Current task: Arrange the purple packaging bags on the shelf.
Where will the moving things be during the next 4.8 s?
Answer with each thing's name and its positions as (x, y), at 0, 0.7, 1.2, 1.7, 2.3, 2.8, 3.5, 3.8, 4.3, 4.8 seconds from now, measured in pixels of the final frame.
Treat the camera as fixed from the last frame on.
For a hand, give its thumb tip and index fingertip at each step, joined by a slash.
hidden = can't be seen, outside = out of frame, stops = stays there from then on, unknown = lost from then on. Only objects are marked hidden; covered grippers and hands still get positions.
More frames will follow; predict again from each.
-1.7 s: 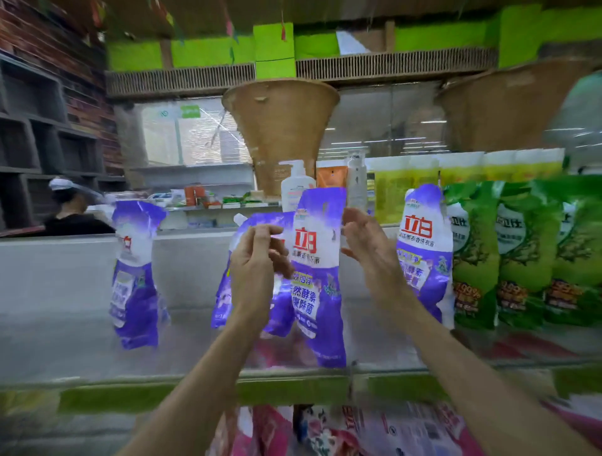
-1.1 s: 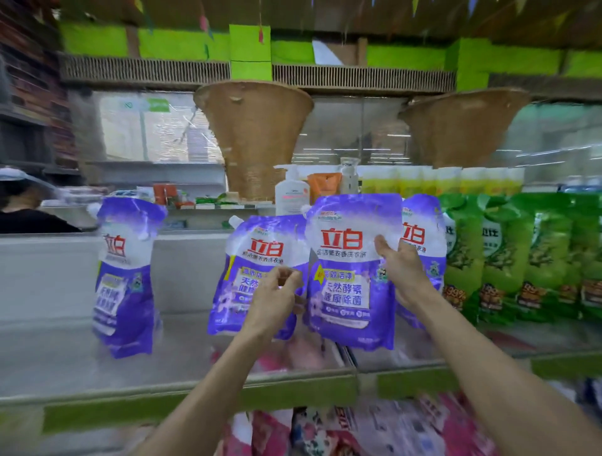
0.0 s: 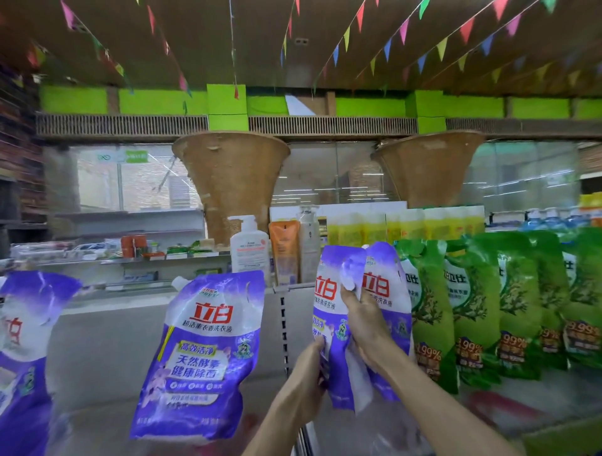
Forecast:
purple detergent pouch: (200, 355) (200, 355) (205, 355) (210, 348) (253, 342) (277, 319) (297, 326) (302, 325) stops
left hand: (322, 337)/(333, 348) (196, 307)/(206, 304) (152, 348)/(156, 352) (161, 341)/(177, 357) (190, 335)/(205, 353) (248, 341)/(257, 349) (267, 319)/(279, 319) (219, 310)/(235, 314) (57, 335)/(84, 336) outside
right hand: (342, 282)/(335, 284) (283, 252)/(281, 245) (237, 319)/(248, 329) (231, 311)/(223, 316) (278, 310)/(270, 319) (291, 290)/(281, 299) (297, 282)/(307, 267) (284, 266)/(281, 259) (167, 311)/(158, 309) (12, 352)/(63, 335)

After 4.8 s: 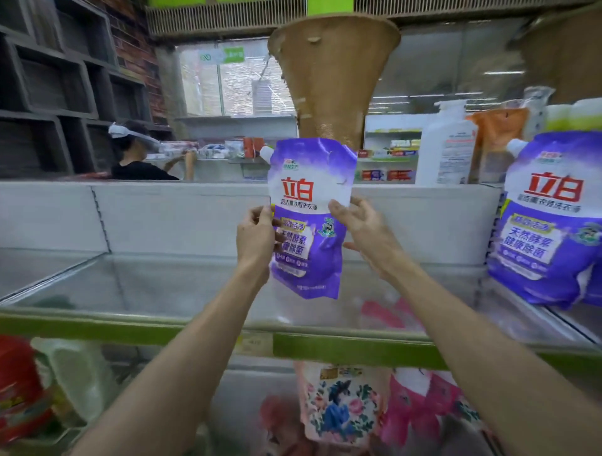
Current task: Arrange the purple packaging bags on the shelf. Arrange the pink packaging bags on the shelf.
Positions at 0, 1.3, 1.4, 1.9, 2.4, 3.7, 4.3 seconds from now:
purple detergent pouch: (309, 218) (495, 220) (502, 221) (509, 218) (515, 220) stops
left hand: (268, 210)/(277, 213) (452, 227)/(473, 242) (464, 220)/(487, 241) (449, 226)/(464, 232) (463, 236)/(487, 246) outside outside
right hand: (328, 201)/(334, 198) (520, 199)/(506, 207) (526, 200)/(510, 203) (530, 198)/(526, 201) (599, 235)/(594, 256) outside outside

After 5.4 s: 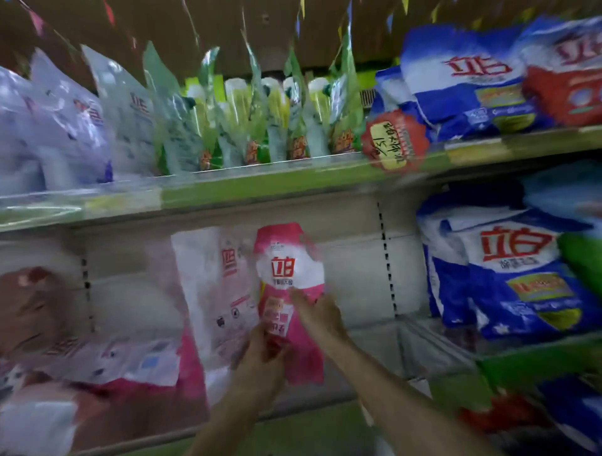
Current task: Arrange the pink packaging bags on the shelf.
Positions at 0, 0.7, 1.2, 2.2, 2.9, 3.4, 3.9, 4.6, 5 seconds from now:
pink detergent pouch: (292, 301) (325, 283) (390, 275) stops
pink detergent pouch: (218, 306) (218, 306) (218, 306) (218, 306) (248, 311) (276, 299) (327, 286) (342, 285) (339, 282)
left hand: (291, 350)/(282, 331) (303, 317)/(309, 318) (373, 300)/(385, 313) (222, 299)/(246, 318) (220, 385)/(236, 373) (249, 352)/(254, 347) (315, 302)/(327, 314) (325, 313)/(324, 310) (225, 301)/(238, 315)
right hand: (289, 290)/(293, 302) (338, 266)/(327, 282) (397, 262)/(392, 263) (322, 271)/(327, 269) (264, 285)/(266, 289) (280, 293)/(278, 290) (335, 266)/(324, 273) (344, 259)/(354, 245) (304, 259)/(306, 262)

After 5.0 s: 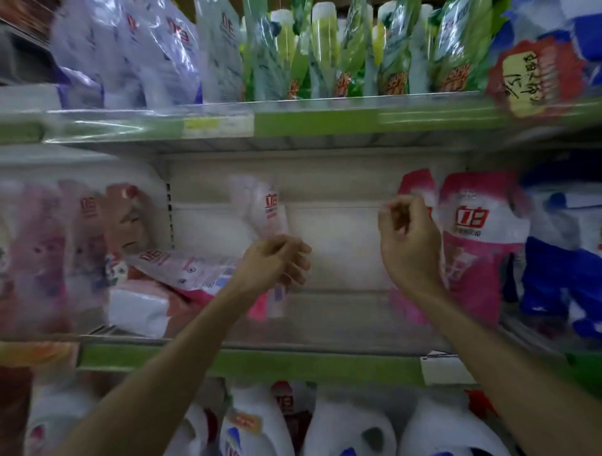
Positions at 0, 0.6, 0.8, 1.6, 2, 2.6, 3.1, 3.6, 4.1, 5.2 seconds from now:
pink detergent pouch: (263, 244) (256, 241) (258, 250) (326, 246) (327, 243) (378, 248) (361, 264) stops
pink detergent pouch: (183, 275) (183, 275) (183, 275) (183, 275) (183, 275) (183, 275) (183, 275) (183, 275) (203, 283) (266, 249)
left hand: (297, 241)/(307, 255) (195, 221)/(213, 244) (215, 225)/(227, 236) (288, 234)/(296, 253) (303, 260)/(298, 273) (364, 253)/(379, 273) (292, 241)/(302, 245) (128, 263)/(130, 274) (128, 254)/(127, 264) (240, 232)/(256, 244)
right hand: (386, 210)/(387, 213) (224, 270)/(256, 244) (255, 259)/(260, 247) (340, 234)/(335, 244) (343, 224)/(335, 245) (388, 228)/(381, 221) (351, 211)/(356, 199) (259, 278)/(256, 275) (252, 285)/(255, 283) (258, 247)/(256, 261)

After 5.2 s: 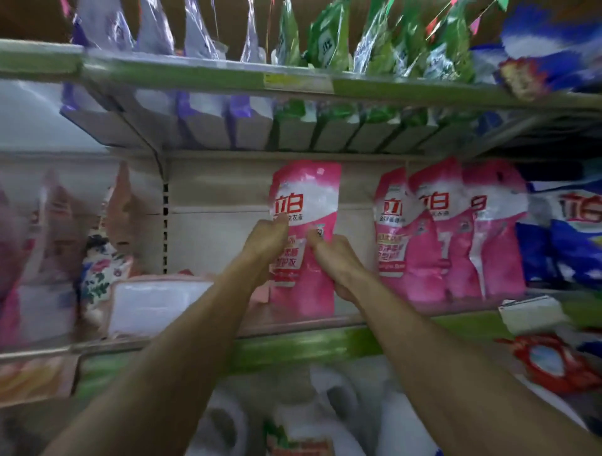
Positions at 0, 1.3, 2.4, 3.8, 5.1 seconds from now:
pink detergent pouch: (304, 237) (375, 233) hidden (376, 224) (376, 224)
pink detergent pouch: (47, 263) (47, 263) (47, 263) (187, 216) (328, 236)
left hand: (285, 212)/(295, 230) (334, 211)/(330, 220) outside (104, 177)/(147, 215) (320, 227)/(325, 250)
right hand: (306, 226)/(297, 248) (379, 176)/(398, 172) (12, 253)/(29, 271) (217, 188)/(209, 197) (343, 218)/(333, 236)

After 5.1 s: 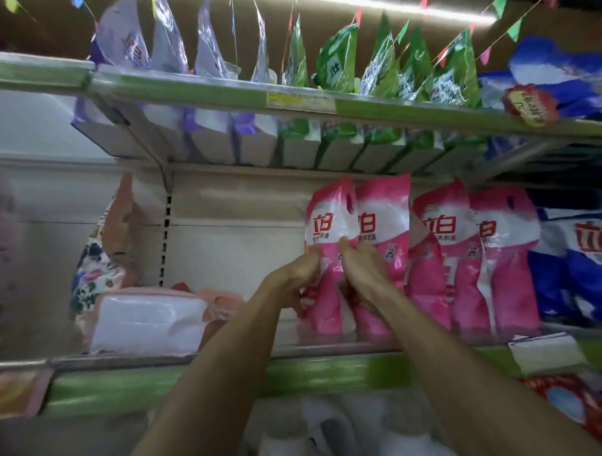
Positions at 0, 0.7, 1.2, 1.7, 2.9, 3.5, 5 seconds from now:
pink detergent pouch: outside outside outside outside (45, 221) (227, 220) (287, 253)
left hand: (320, 246)/(324, 270) (266, 216)/(276, 227) (42, 204)/(65, 226) outside outside (156, 194)/(172, 223) (247, 227)/(245, 235)
right hand: (343, 238)/(333, 256) (339, 178)/(343, 187) (160, 211)/(172, 236) outside (69, 197)/(85, 192) (273, 205)/(256, 198) (296, 206)/(310, 204)

